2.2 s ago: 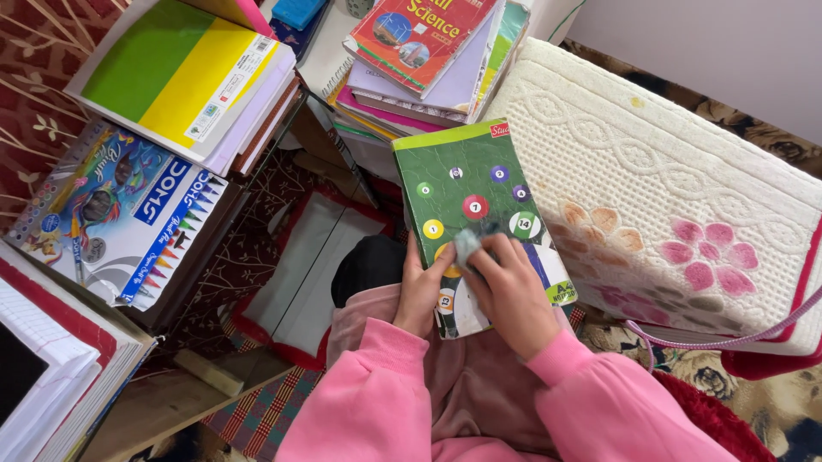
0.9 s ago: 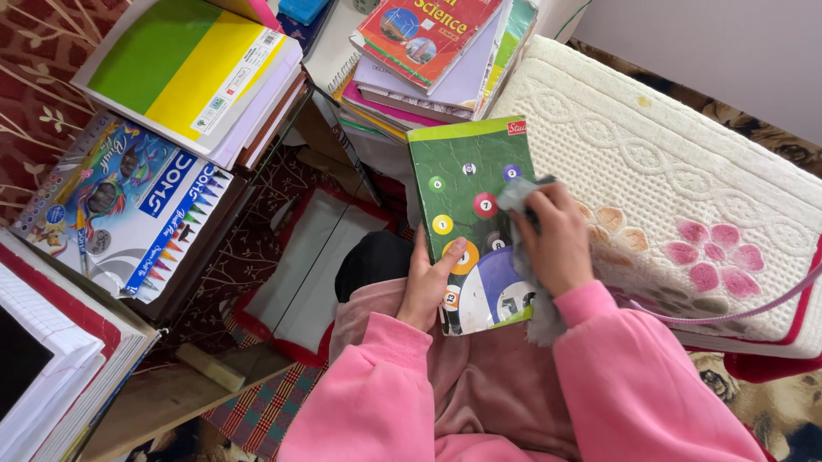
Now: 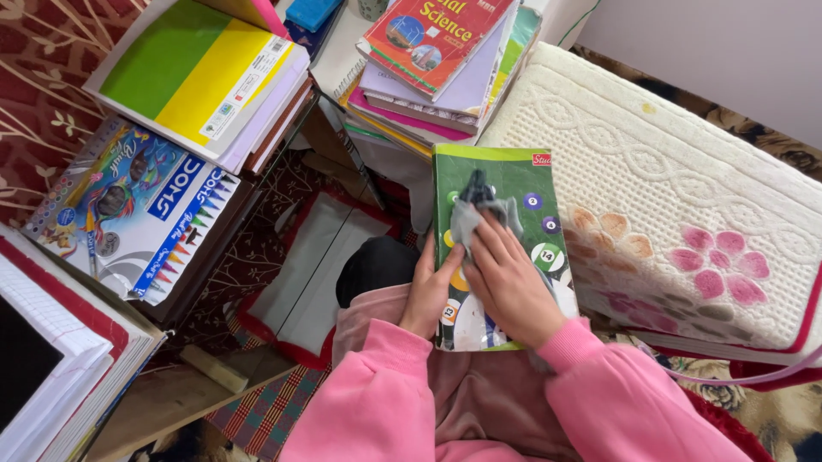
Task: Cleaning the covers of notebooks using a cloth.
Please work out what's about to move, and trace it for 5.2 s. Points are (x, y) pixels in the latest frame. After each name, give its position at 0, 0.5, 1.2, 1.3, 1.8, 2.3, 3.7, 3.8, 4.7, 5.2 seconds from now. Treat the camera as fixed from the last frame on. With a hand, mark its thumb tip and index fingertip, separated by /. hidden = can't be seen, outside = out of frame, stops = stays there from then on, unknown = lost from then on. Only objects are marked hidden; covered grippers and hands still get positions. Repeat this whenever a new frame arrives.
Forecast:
green notebook with billiard-ball cover: (501, 248) (503, 245) (511, 250) (510, 251) (511, 254) (504, 253) (508, 249) (506, 250) (488, 237) (486, 235)
grey cleaning cloth: (480, 216) (531, 181) (539, 176) (513, 167) (487, 200) (493, 232) (533, 254) (531, 235) (506, 294) (517, 289)
left hand: (460, 242)/(450, 213) (470, 244)/(462, 213) (475, 248)/(468, 216) (478, 251)/(469, 217) (494, 261)/(476, 220) (464, 236)/(463, 214) (455, 229)/(459, 212) (454, 232)/(460, 214) (440, 237)/(444, 215) (450, 239)/(443, 215)
right hand: (465, 265)/(463, 235) (501, 211)/(522, 192) (509, 211)/(531, 179) (483, 204)/(498, 166) (501, 238)/(492, 198) (488, 254)/(483, 238) (518, 258)/(524, 249) (517, 235)/(526, 225) (503, 288)/(505, 276) (528, 289)/(530, 279)

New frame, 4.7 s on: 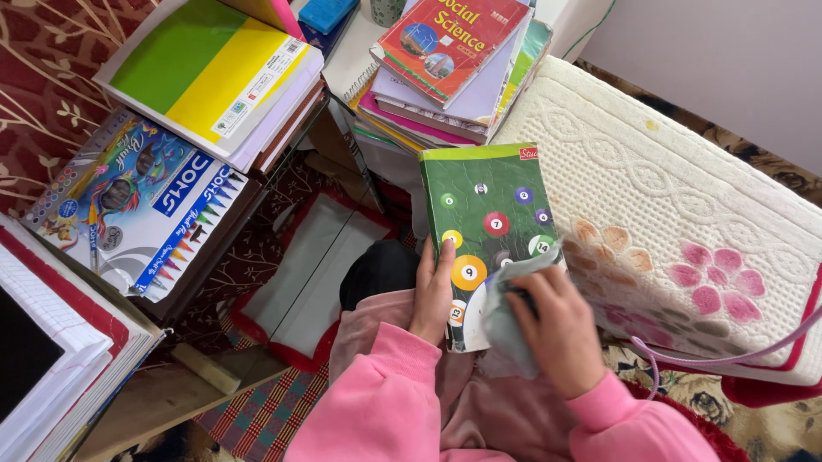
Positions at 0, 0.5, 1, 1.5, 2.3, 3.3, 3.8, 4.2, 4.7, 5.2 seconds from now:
green notebook with billiard-ball cover: (495, 244) (493, 241) (501, 254) (499, 248) (473, 257) stops
grey cleaning cloth: (511, 302) (522, 297) (504, 287) (569, 283) (506, 253) (461, 281) (526, 261) (466, 286) (482, 287) (531, 252)
left hand: (447, 241)/(451, 220) (457, 244)/(449, 220) (420, 235)/(437, 209) (441, 252)/(451, 229) (442, 233)/(462, 232) (437, 237)/(493, 267) (450, 246)/(461, 240) (454, 245)/(481, 254) (458, 239)/(472, 243) (454, 238)/(456, 234)
right hand: (509, 295)/(511, 283) (533, 297)/(535, 287) (525, 335)/(501, 302) (597, 268)/(585, 270) (476, 308)/(478, 257) (448, 332)/(436, 287) (520, 292)/(521, 248) (473, 325)/(456, 286) (473, 325)/(466, 281) (544, 269)/(538, 229)

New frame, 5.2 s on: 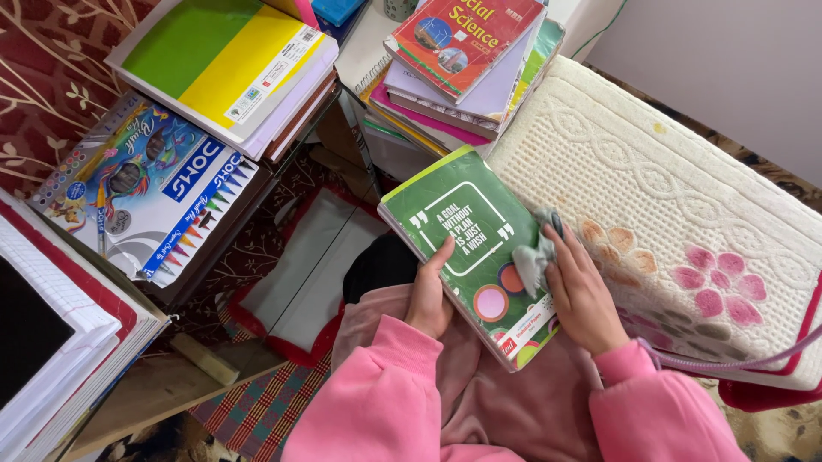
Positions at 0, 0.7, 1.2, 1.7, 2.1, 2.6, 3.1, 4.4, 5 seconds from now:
grey cleaning cloth: (539, 252) (516, 247) (460, 258) (421, 199) (416, 205) (494, 221) (506, 267) (532, 297) (445, 280)
left hand: (463, 234)/(464, 231) (441, 219)/(465, 222) (427, 229)/(486, 235) (417, 214)/(448, 207) (435, 219)/(444, 213) (436, 225)/(440, 219) (431, 235)/(451, 223) (425, 230)/(442, 219) (437, 236)/(443, 233)
right hand: (552, 268)/(547, 228) (531, 267)/(512, 228) (463, 298)/(434, 269) (432, 216)/(410, 184) (428, 208)/(406, 183) (512, 246)/(495, 208) (526, 284)/(505, 247) (566, 312)/(533, 288) (460, 327)/(440, 298)

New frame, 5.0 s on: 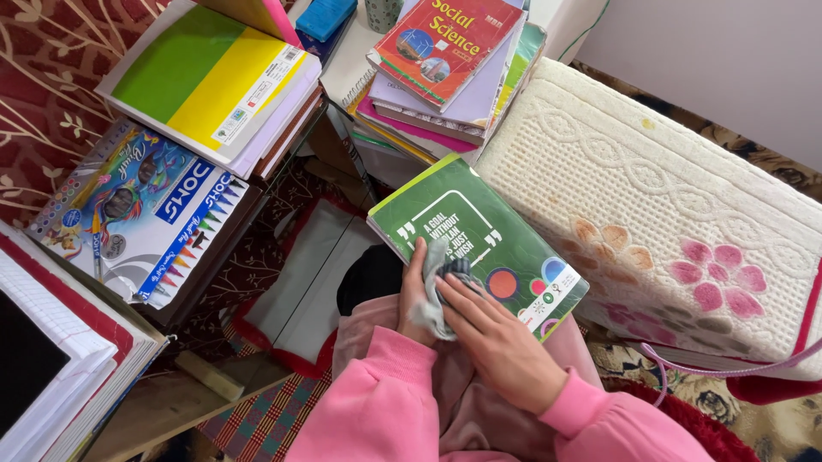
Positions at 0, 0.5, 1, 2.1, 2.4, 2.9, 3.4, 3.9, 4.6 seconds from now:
green notebook with billiard-ball cover: (478, 261) (479, 263) (480, 263) (476, 236) (482, 258) (473, 252) stops
grey cleaning cloth: (439, 289) (477, 215) (462, 249) (543, 283) (590, 250) (461, 274) (529, 266) (476, 339) (467, 335)
left hand: (432, 244)/(438, 241) (428, 231)/(434, 225) (429, 232)/(444, 225) (406, 249)/(408, 216) (419, 251)/(436, 238) (422, 238)/(432, 227) (393, 242)/(432, 230) (388, 243)/(428, 230) (387, 244)/(422, 233)
right hand: (456, 335)/(436, 306) (497, 246)/(477, 205) (488, 270)/(456, 234) (555, 317)/(562, 286) (580, 276)/(583, 285) (452, 322)/(448, 265) (545, 286)/(524, 251) (499, 358)/(479, 353) (480, 358)/(465, 355)

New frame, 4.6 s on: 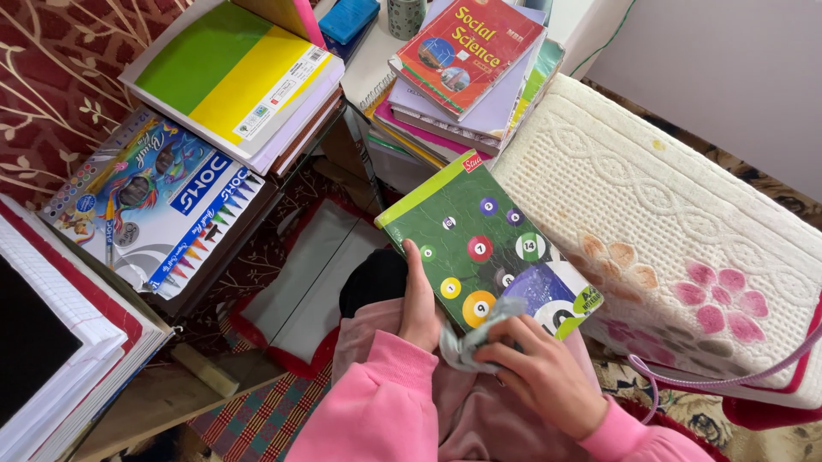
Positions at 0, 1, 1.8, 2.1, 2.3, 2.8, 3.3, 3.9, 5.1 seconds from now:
grey cleaning cloth: (478, 340) (518, 257) (522, 226) (455, 254) (486, 284) (464, 238) (502, 213) (514, 216) (554, 320)
left hand: (402, 244)/(435, 235) (411, 235)/(441, 230) (409, 240)/(445, 228) (409, 240)/(455, 230) (410, 239)/(445, 228) (417, 233)/(444, 228) (416, 232)/(442, 226) (436, 232)/(449, 234) (436, 246)/(446, 234)
right hand: (490, 363)/(475, 359) (540, 269)/(538, 251) (540, 246)/(536, 215) (472, 312)/(449, 268) (541, 350)/(486, 303) (467, 279)/(460, 265) (522, 265)/(499, 218) (502, 273)/(512, 228) (576, 346)/(562, 356)

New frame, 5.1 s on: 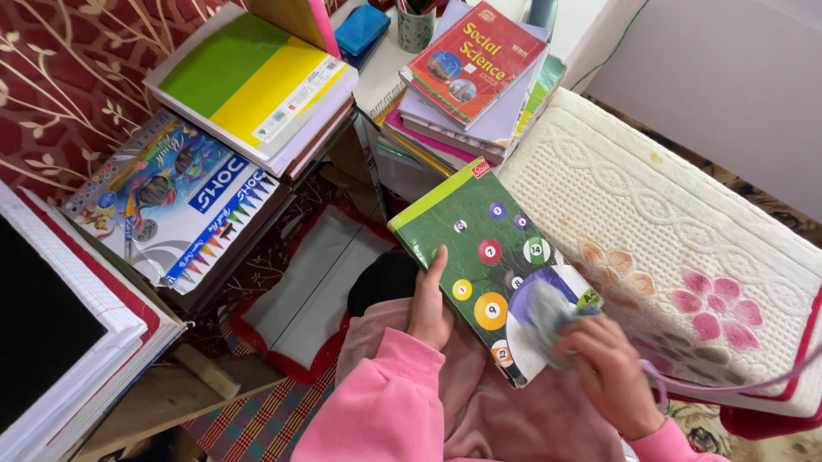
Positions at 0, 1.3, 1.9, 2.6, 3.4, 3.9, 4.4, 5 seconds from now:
green notebook with billiard-ball cover: (495, 267) (226, 62) (259, 82) (244, 68) (239, 55) (238, 53) (228, 52) (231, 51)
grey cleaning cloth: (555, 321) (398, 188) hidden hidden (372, 178) (375, 193) (372, 199) (367, 210)
left hand: (442, 247)/(450, 237) (137, 49)/(160, 44) (233, 86)/(170, 94) (232, 88)/(168, 85) (309, 145)/(286, 76) (311, 142)/(289, 73) (300, 139)/(268, 70) (303, 136)/(260, 74)
right hand: (576, 347)/(563, 356) (346, 94)/(315, 67) (339, 110)/(294, 82) (336, 104)/(299, 70) (390, 149)/(361, 120) (389, 163)/(363, 139) (386, 168)/(362, 145) (379, 179)/(354, 157)

